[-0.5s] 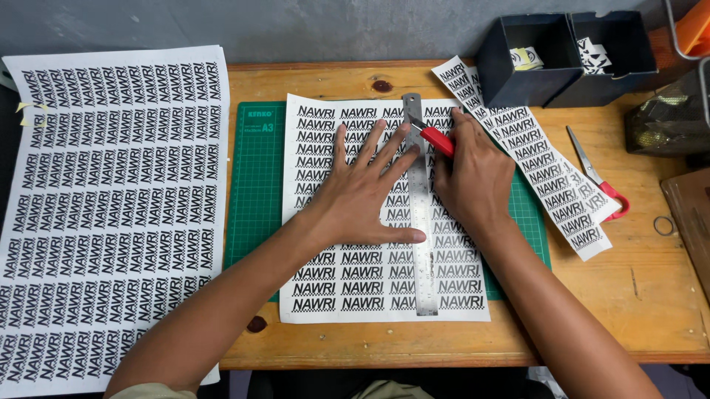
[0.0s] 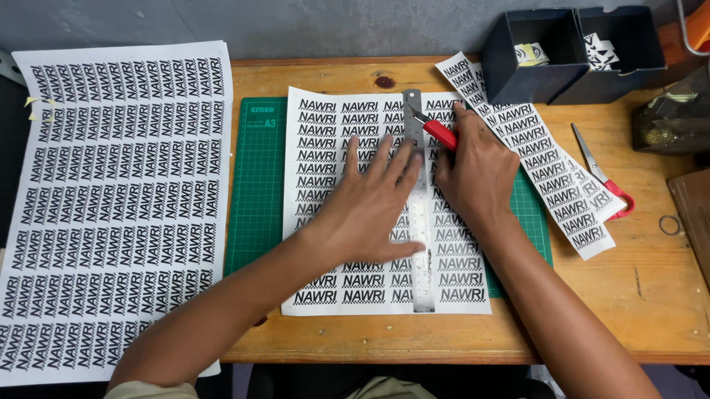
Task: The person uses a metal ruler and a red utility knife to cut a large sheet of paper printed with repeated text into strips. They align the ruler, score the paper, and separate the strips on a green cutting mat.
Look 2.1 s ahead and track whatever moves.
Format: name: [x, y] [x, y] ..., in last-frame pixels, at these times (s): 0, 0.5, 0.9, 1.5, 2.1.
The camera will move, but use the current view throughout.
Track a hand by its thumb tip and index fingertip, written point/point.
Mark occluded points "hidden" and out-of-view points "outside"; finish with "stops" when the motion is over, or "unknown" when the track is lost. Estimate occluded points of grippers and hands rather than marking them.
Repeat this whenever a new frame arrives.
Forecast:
metal ruler: [418, 202] [407, 228] [409, 218] [406, 198] [411, 168]
red utility knife: [439, 133] [433, 134] [434, 125] [424, 125] [421, 104]
trimmed NAWRI printed sheet: [386, 202] [380, 203] [382, 194] [376, 183] [380, 153]
green cutting mat: [387, 197] [387, 197] [387, 197] [376, 187] [383, 160]
long NAWRI paper strip: [527, 154] [527, 154] [527, 154] [527, 154] [524, 122]
second NAWRI paper strip: [548, 147] [548, 147] [548, 147] [548, 147] [539, 110]
left hand: [424, 306]/[421, 190] [398, 329]/[445, 221] [409, 314]/[460, 234] [419, 268]/[453, 233] [413, 265]/[448, 214]
right hand: [439, 150]/[450, 133] [442, 149]/[450, 115] [438, 142]/[449, 120] [446, 139]/[439, 100] [435, 119]/[434, 105]

